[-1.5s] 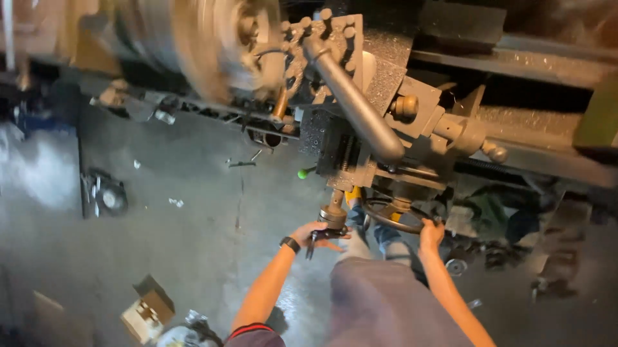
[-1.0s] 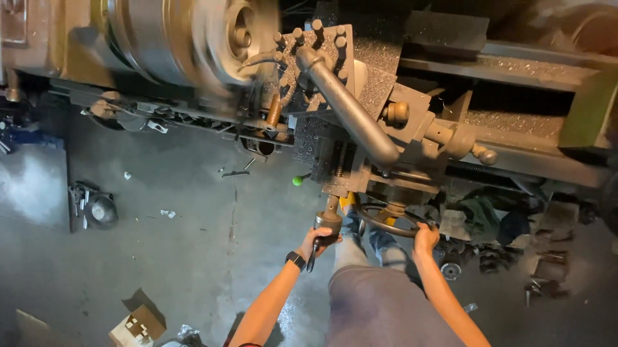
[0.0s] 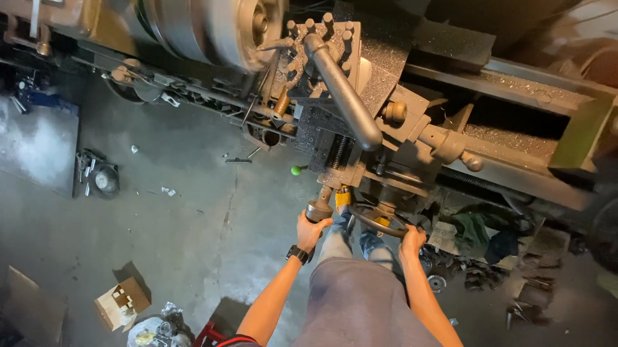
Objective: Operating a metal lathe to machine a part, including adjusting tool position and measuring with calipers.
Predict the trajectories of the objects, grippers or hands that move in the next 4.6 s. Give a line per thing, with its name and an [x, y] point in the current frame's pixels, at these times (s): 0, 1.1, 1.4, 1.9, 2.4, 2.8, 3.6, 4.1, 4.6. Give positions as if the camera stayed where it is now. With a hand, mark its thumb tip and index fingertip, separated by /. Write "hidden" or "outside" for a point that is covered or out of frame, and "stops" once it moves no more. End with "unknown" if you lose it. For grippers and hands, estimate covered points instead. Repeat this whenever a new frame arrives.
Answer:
left hand: [334, 221]/[316, 216] [335, 217]/[310, 207] [386, 240]/[378, 240] [394, 220]/[369, 225] [384, 223]/[375, 223] [378, 219]/[370, 220] [393, 223]/[368, 226] [387, 223]/[379, 226] [382, 219]/[373, 220]
right hand: [407, 222]/[416, 225] [413, 230]/[409, 224] [403, 236]/[407, 228] [395, 235]/[406, 232] [390, 235]/[400, 232] [403, 239]/[405, 230] [390, 237]/[400, 237] [382, 235]/[396, 240] [404, 240]/[409, 224]

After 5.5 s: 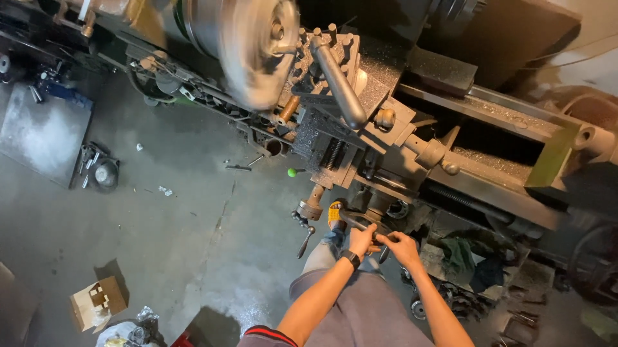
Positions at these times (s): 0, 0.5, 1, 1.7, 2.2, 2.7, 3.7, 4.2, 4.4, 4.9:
left hand: [376, 224]/[360, 229] [369, 225]/[366, 231] [365, 223]/[360, 227] [358, 216]/[349, 217] [374, 221]/[355, 226] [365, 225]/[362, 229] [355, 211]/[346, 217] [372, 218]/[348, 224] [362, 220]/[350, 223] [359, 217]/[346, 222]
right hand: [375, 238]/[384, 240] [368, 233]/[380, 241] [364, 234]/[378, 238] [382, 240]/[387, 237] [374, 236]/[380, 239] [364, 233]/[375, 239] [379, 239]/[386, 238] [372, 234]/[382, 239] [368, 233]/[381, 239] [363, 232]/[377, 233]

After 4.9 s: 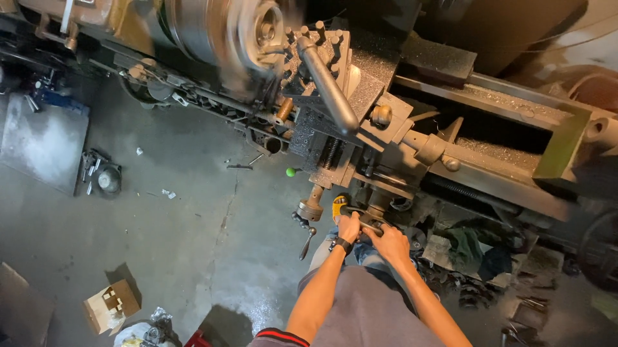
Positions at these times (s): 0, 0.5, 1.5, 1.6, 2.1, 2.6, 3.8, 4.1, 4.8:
left hand: [360, 214]/[348, 220] [355, 214]/[354, 221] [364, 218]/[339, 210] [362, 217]/[339, 210] [358, 215]/[342, 210] [356, 214]/[345, 210] [361, 217]/[353, 220] [358, 218]/[350, 219] [359, 215]/[348, 214]
right hand: [365, 230]/[379, 230] [388, 238]/[392, 230] [375, 230]/[391, 233] [373, 230]/[389, 233] [373, 230]/[389, 231] [383, 236]/[390, 237] [376, 232]/[388, 240] [372, 231]/[386, 239] [371, 229]/[387, 231]

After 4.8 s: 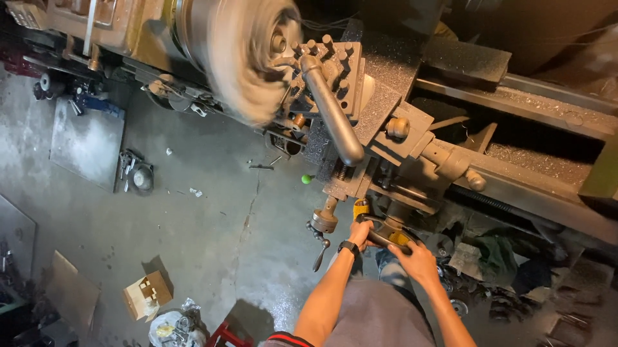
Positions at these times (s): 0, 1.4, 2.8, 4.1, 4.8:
left hand: [375, 226]/[365, 224] [377, 223]/[367, 225] [375, 221]/[362, 221] [377, 223]/[366, 230] [326, 250]/[321, 218]
right hand: [386, 245]/[405, 246] [384, 244]/[400, 251] [376, 241]/[401, 244] [379, 241]/[401, 244] [413, 236]/[416, 240]

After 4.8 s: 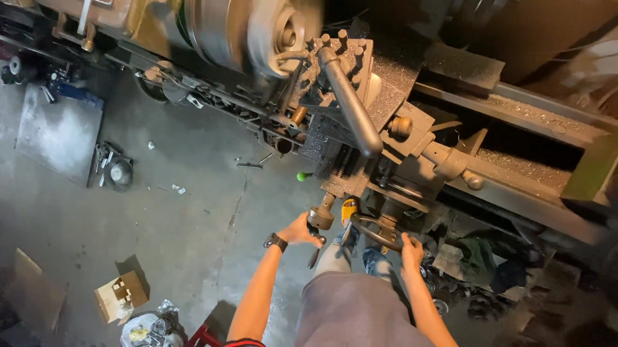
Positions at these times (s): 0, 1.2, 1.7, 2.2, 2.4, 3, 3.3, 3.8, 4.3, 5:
left hand: [323, 245]/[318, 214] [373, 246]/[364, 223] [382, 246]/[369, 232] [392, 249]/[378, 235] [399, 253]/[382, 236] [397, 254]/[389, 229] [387, 245]/[374, 231] [397, 250]/[380, 238] [406, 252]/[390, 240] [387, 246]/[381, 229]

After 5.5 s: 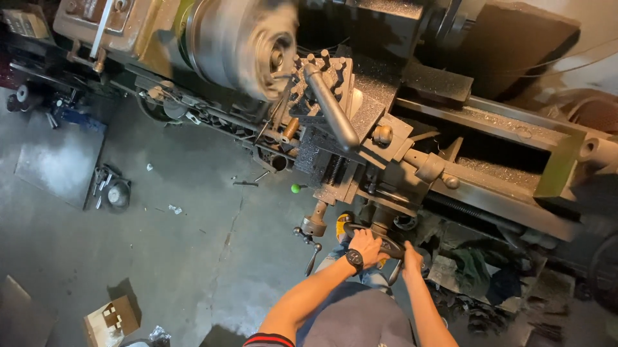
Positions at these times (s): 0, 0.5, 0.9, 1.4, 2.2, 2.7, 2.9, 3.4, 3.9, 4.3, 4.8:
left hand: [388, 258]/[376, 241] [384, 259]/[379, 239] [377, 250]/[364, 241] [386, 256]/[375, 247] [388, 261]/[379, 245] [376, 251]/[369, 233] [380, 253]/[371, 235] [387, 256]/[376, 236] [392, 253]/[382, 240] [381, 257]/[371, 241] [373, 249]/[368, 236]

